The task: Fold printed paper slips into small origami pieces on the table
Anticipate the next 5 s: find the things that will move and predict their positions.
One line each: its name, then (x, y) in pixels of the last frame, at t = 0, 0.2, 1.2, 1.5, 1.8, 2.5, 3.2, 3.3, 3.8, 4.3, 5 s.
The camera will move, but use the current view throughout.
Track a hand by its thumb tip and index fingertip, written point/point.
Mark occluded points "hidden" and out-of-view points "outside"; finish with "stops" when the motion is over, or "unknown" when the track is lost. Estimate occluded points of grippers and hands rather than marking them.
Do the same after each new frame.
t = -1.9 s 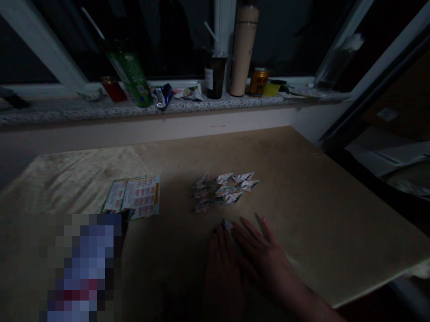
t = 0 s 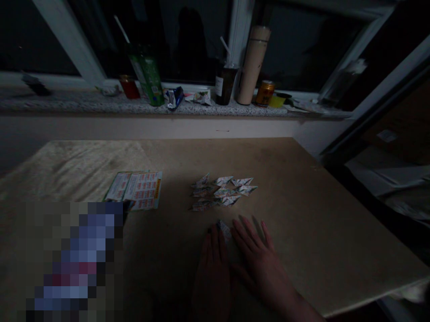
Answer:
left hand: (223, 265)/(221, 233) (223, 264)/(221, 234) (228, 259)/(232, 227) (229, 259)/(231, 225) (227, 251)/(231, 226) (230, 242)/(231, 228) (227, 242)/(233, 226) (226, 244)/(234, 228) (229, 251)/(233, 232) (225, 244)/(234, 239) (221, 238)/(228, 236)
right hand: (237, 262)/(230, 232) (238, 262)/(230, 231) (239, 257)/(230, 232) (239, 258)/(230, 233) (239, 258)/(231, 232) (244, 236)/(237, 225) (244, 233)/(238, 226) (243, 233)/(237, 226) (243, 234)/(236, 226) (243, 233)/(236, 226) (237, 240)/(231, 226)

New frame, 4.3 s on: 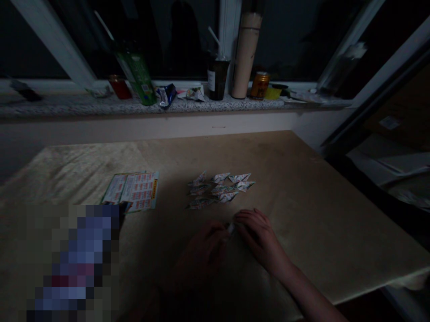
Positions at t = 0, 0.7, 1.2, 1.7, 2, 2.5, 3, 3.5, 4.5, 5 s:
left hand: (223, 242)/(231, 237) (219, 236)/(226, 233) (219, 245)/(226, 237) (220, 248)/(225, 240) (219, 247)/(226, 239) (221, 244)/(225, 236) (221, 232)/(219, 230) (217, 227)/(218, 228) (213, 231)/(214, 230) (215, 237)/(220, 226)
right hand: (240, 230)/(233, 223) (235, 237)/(228, 224) (235, 245)/(226, 233) (241, 246)/(230, 243) (242, 250)/(236, 246) unknown

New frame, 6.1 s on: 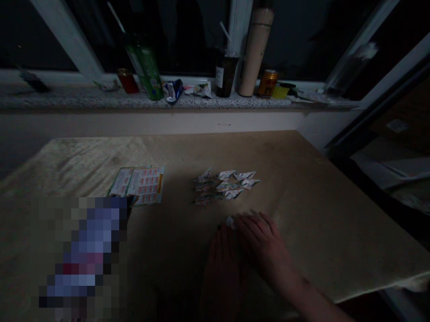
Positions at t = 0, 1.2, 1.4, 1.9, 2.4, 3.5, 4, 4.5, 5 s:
left hand: (237, 256)/(234, 232) (230, 257)/(234, 230) (228, 258)/(234, 229) (225, 256)/(233, 229) (226, 259)/(232, 229) (229, 258)/(225, 231) (237, 242)/(239, 221) (220, 231)/(234, 221) (230, 229)/(233, 214)
right hand: (243, 236)/(234, 224) (243, 255)/(233, 229) (241, 259)/(231, 230) (239, 259)/(230, 230) (240, 257)/(235, 227) (245, 249)/(240, 227) (249, 246)/(241, 227) (245, 230)/(238, 222) (234, 219)/(234, 219)

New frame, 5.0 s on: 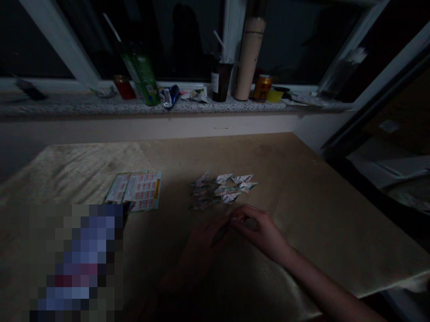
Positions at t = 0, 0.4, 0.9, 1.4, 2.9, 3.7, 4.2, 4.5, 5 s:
folded printed paper slip: (230, 221) (225, 219) (226, 217) (226, 223) (222, 233) (222, 235) (223, 236) (224, 237) (230, 237)
left hand: (228, 234)/(232, 218) (229, 231)/(230, 219) (230, 229)/(229, 219) (228, 221)/(232, 230) (234, 238)/(233, 243) (235, 239)/(235, 252) (237, 240)/(237, 263) (234, 239)/(232, 259) (231, 231)/(229, 250)
right hand: (233, 224)/(232, 224) (226, 218)/(228, 219) (226, 222)/(225, 215) (232, 219)/(222, 210) (223, 225)/(228, 243) (222, 226)/(228, 246) (221, 226)/(229, 250) (222, 225)/(228, 247) (226, 218)/(231, 240)

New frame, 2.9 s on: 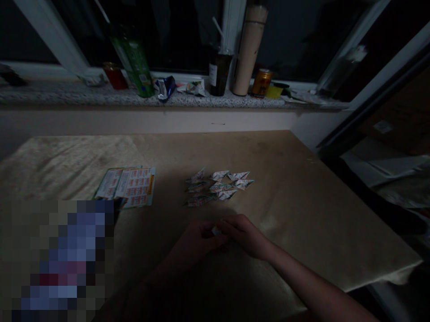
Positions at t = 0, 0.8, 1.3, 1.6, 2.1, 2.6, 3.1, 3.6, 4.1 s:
folded printed paper slip: (216, 231) (217, 233) (218, 234) (218, 235) (225, 234) (221, 222) (222, 228) stops
left hand: (229, 236)/(227, 240) (230, 237)/(230, 249) (231, 238)/(232, 261) (228, 237)/(226, 257) (226, 229)/(223, 248) (212, 220)/(214, 233) (216, 220)/(216, 234) (214, 220)/(219, 217) (215, 221)/(218, 221)
right hand: (218, 223)/(222, 240) (217, 224)/(223, 243) (216, 224)/(223, 248) (217, 222)/(222, 245) (221, 216)/(225, 238) (217, 229)/(231, 247) (222, 219)/(227, 232) (219, 220)/(221, 227) (217, 228)/(218, 233)

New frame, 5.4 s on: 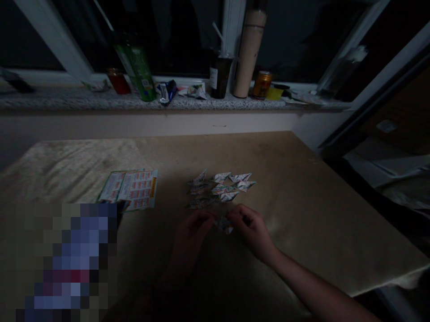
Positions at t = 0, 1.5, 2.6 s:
left hand: (212, 220)/(214, 220) (221, 224)/(210, 212) (210, 230)/(214, 230)
right hand: (229, 215)/(234, 224) (223, 222)/(229, 233) (224, 224)/(231, 238)

